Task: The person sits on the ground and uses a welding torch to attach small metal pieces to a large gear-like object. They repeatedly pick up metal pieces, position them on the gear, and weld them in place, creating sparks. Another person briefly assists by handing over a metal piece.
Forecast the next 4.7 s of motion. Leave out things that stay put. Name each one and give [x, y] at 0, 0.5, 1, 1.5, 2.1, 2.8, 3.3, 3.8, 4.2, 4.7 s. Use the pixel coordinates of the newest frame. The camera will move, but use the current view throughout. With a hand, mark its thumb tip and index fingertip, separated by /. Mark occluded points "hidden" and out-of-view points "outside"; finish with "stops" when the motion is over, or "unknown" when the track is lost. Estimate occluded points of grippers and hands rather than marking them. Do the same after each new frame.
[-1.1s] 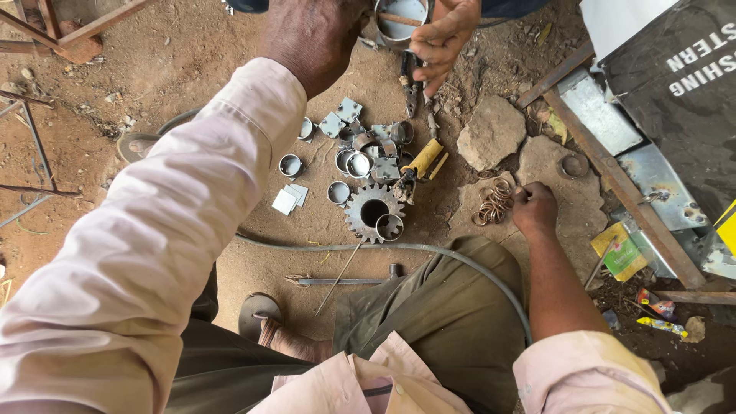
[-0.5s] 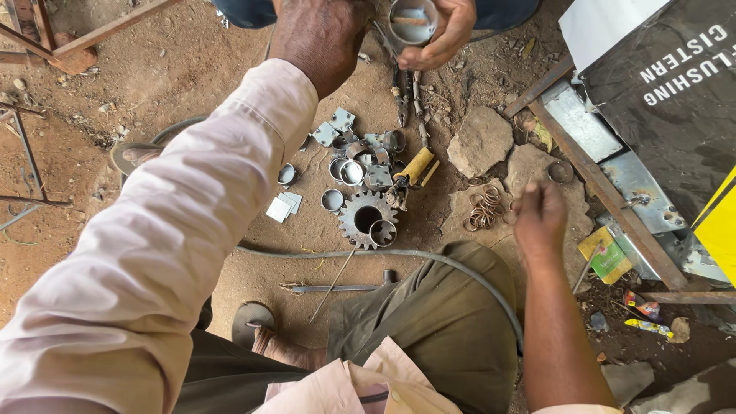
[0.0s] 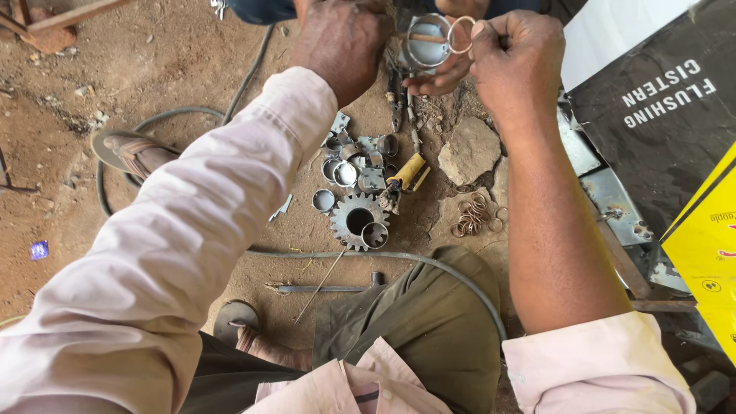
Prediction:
short steel cylindrical cup: [428, 41] [428, 41] [428, 41] [428, 41] [428, 41] [428, 41] [405, 100] [386, 131] [334, 200] [332, 202]
small copper-colored ring: [462, 34] [456, 37] [449, 40] [449, 40] [449, 40] [449, 40] [403, 100] [388, 130] [335, 199] [332, 202]
short rusty metal pin: [423, 38] [418, 36] [440, 32] [440, 32] [440, 32] [440, 32] [404, 97] [385, 130] [330, 201] [327, 205]
left hand: [367, 36]/[382, 32] [372, 36]/[379, 33] [298, 225]/[298, 194] [326, 331]/[328, 310] [327, 305]/[326, 281] [354, 177]/[342, 152] [370, 98]/[376, 92] unknown
right hand: [479, 20]/[476, 38] [476, 25]/[472, 55] [463, 357]/[468, 352] [444, 369]/[450, 370] [447, 365]/[452, 365] [460, 142]/[481, 113] [412, 112]/[435, 74] [404, 148]/[428, 114] [352, 216]/[352, 183] [380, 204]/[383, 184]

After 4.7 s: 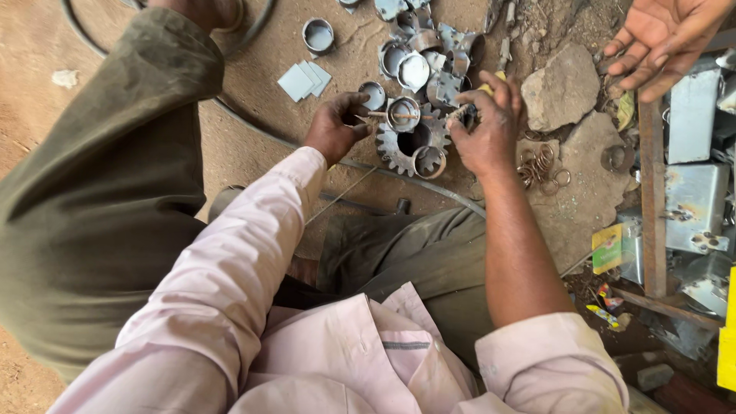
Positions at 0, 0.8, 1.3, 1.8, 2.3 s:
left hand: [372, 130]/[371, 101] [379, 121]/[380, 116] [378, 122]/[378, 114] [373, 129]/[370, 112] [352, 190]/[345, 187]
right hand: [445, 127]/[457, 103] [433, 131]/[435, 121] [437, 130]/[439, 122] [445, 131]/[449, 116] [586, 271]/[615, 266]

